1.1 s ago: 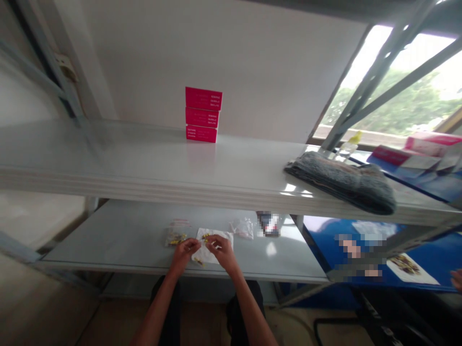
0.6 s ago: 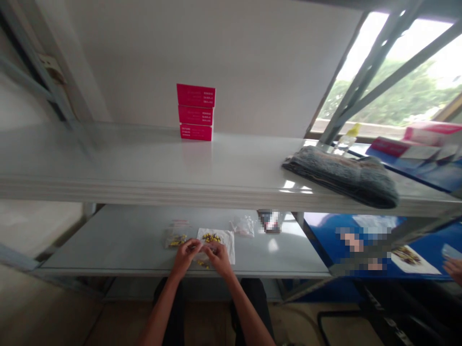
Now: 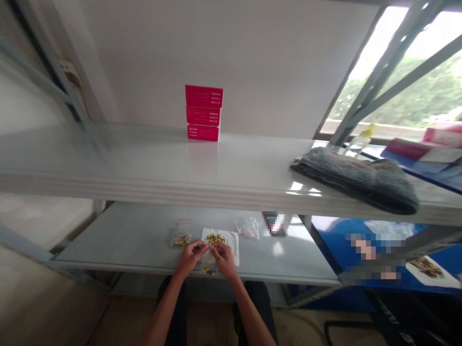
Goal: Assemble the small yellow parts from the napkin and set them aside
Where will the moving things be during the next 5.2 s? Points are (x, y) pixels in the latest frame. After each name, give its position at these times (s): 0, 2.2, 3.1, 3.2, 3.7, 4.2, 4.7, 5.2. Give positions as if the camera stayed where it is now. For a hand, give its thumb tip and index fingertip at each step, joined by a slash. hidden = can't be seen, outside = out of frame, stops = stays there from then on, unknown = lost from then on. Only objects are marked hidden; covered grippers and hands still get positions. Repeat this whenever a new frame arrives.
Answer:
small clear zip bag with yellow parts: (209, 261) (208, 260) (206, 260) (206, 260) (170, 227) (162, 227) stops
small clear zip bag: hidden hidden hidden hidden hidden (231, 224) (199, 246) (200, 250)
left hand: (208, 246)/(208, 250) (209, 248)/(209, 251) (206, 244)/(207, 252) (205, 243)/(206, 250) (180, 224)/(174, 218) (198, 236)/(197, 226) (196, 238)/(198, 236) (203, 245)/(202, 237)
right hand: (211, 247)/(209, 250) (213, 246)/(210, 252) (214, 246)/(211, 253) (215, 246)/(211, 253) (239, 228)/(237, 225) (228, 227)/(223, 226) (219, 244)/(214, 242) (211, 240)/(208, 243)

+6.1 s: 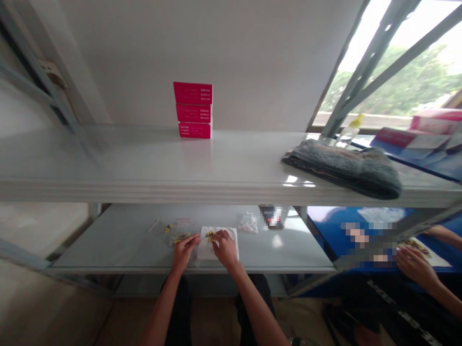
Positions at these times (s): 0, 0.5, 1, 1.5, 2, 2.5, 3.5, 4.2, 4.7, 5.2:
right hand: (216, 240)/(211, 240) (211, 238)/(209, 240) (208, 243)/(204, 241) (225, 234)/(221, 234) (226, 237)/(221, 237) (213, 237)/(210, 231) (227, 236)/(225, 235) (213, 236)/(210, 238) (218, 232)/(216, 237) (222, 240)/(219, 240)

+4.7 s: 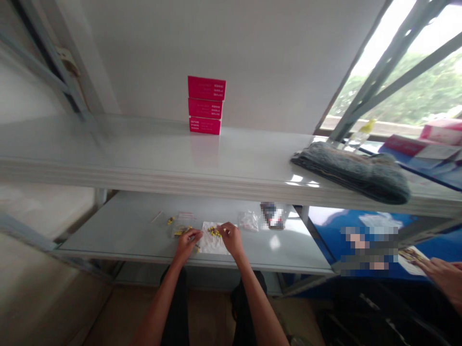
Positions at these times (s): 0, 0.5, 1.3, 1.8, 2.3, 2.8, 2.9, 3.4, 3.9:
right hand: (219, 227)/(217, 232) (223, 235)/(219, 236) (220, 234)/(216, 233) (221, 234)/(217, 236) (220, 235)/(217, 236) (211, 233)/(207, 234) (211, 236)/(207, 236) (219, 233)/(217, 235) (210, 236)/(208, 235)

